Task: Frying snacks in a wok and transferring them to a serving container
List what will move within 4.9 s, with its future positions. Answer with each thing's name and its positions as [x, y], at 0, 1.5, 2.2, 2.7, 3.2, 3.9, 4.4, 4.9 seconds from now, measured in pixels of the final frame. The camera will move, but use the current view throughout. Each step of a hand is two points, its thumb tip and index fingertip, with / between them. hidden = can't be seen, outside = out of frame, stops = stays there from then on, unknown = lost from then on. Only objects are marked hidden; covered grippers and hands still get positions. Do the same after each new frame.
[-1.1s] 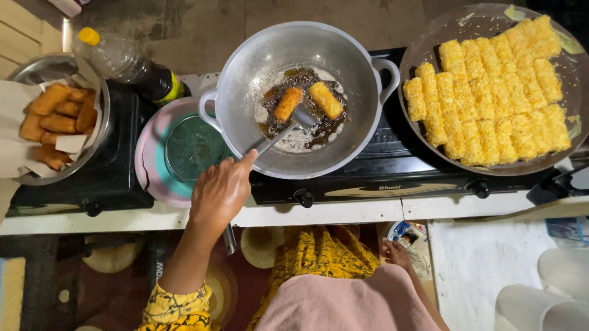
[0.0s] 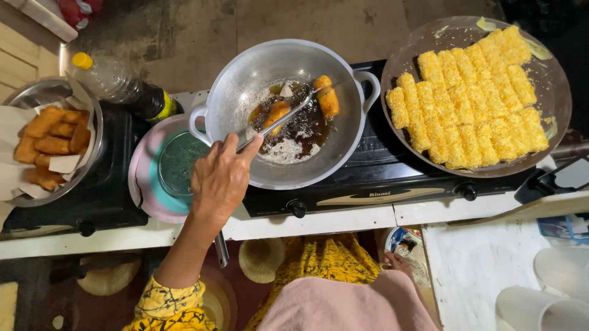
metal spatula: [271, 128] [215, 159] [225, 150] [254, 161] [230, 142] [169, 182] [177, 193] [155, 207]
breaded snack roll: [326, 97] [303, 118] stops
left hand: [238, 158]/[258, 136] [185, 188]/[196, 173] [189, 186]/[204, 169] [218, 189]/[234, 173] [199, 183]/[207, 166] [169, 228]/[167, 217] [176, 218]/[173, 208] [170, 226]/[164, 212]
right hand: [385, 250]/[382, 255] [379, 256]/[374, 240] [376, 244]/[376, 250] [375, 245]/[374, 250] [376, 248]/[376, 253] [366, 237]/[366, 236] [351, 237]/[355, 242] [359, 253]/[363, 253]

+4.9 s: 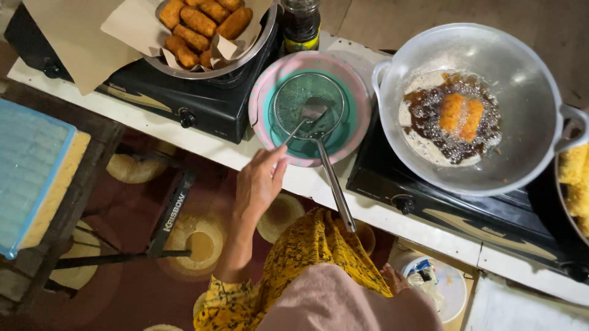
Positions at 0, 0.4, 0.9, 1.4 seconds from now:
metal spatula: [290, 137] [284, 159] stops
left hand: [286, 161]/[284, 144] [317, 231]/[322, 221] [263, 211]/[265, 202] [179, 172]/[190, 171]
right hand: [387, 263]/[387, 263] [377, 288]/[376, 288] [348, 326]/[348, 326] [350, 305]/[348, 305]

